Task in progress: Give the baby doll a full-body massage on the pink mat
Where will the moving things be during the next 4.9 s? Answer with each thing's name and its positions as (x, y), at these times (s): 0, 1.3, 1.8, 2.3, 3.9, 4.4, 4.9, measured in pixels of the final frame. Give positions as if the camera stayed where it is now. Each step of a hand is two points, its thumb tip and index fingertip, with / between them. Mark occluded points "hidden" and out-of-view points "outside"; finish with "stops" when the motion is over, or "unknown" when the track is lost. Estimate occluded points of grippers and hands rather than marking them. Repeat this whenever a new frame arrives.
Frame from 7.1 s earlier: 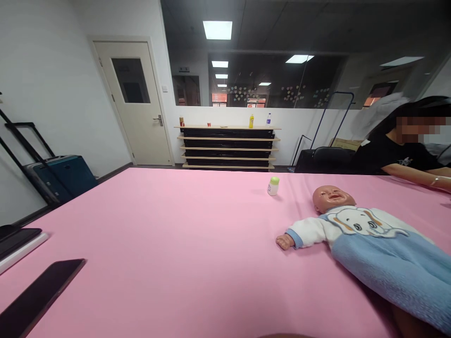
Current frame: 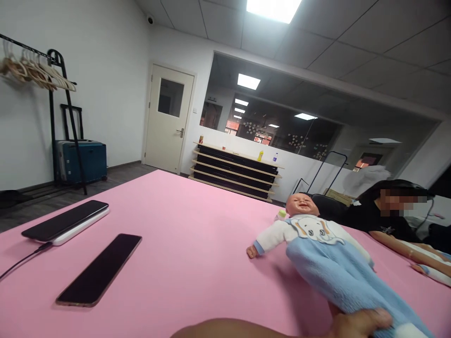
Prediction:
baby doll in blue and white outfit: hidden (249, 241) (247, 239) (247, 244) (253, 252) stops
black smartphone: (103, 268) (103, 268) (103, 268) (103, 268) (103, 268) (130, 251) (159, 233)

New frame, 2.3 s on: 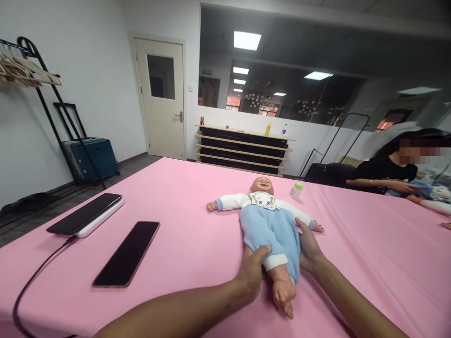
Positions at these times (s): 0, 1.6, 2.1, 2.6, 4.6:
baby doll in blue and white outfit: (266, 221) (274, 227) (274, 227) (274, 227) (263, 228)
black smartphone: (129, 253) (129, 253) (149, 237) (173, 219) (173, 219)
left hand: (268, 246)/(265, 235) (191, 231)/(179, 222) unknown

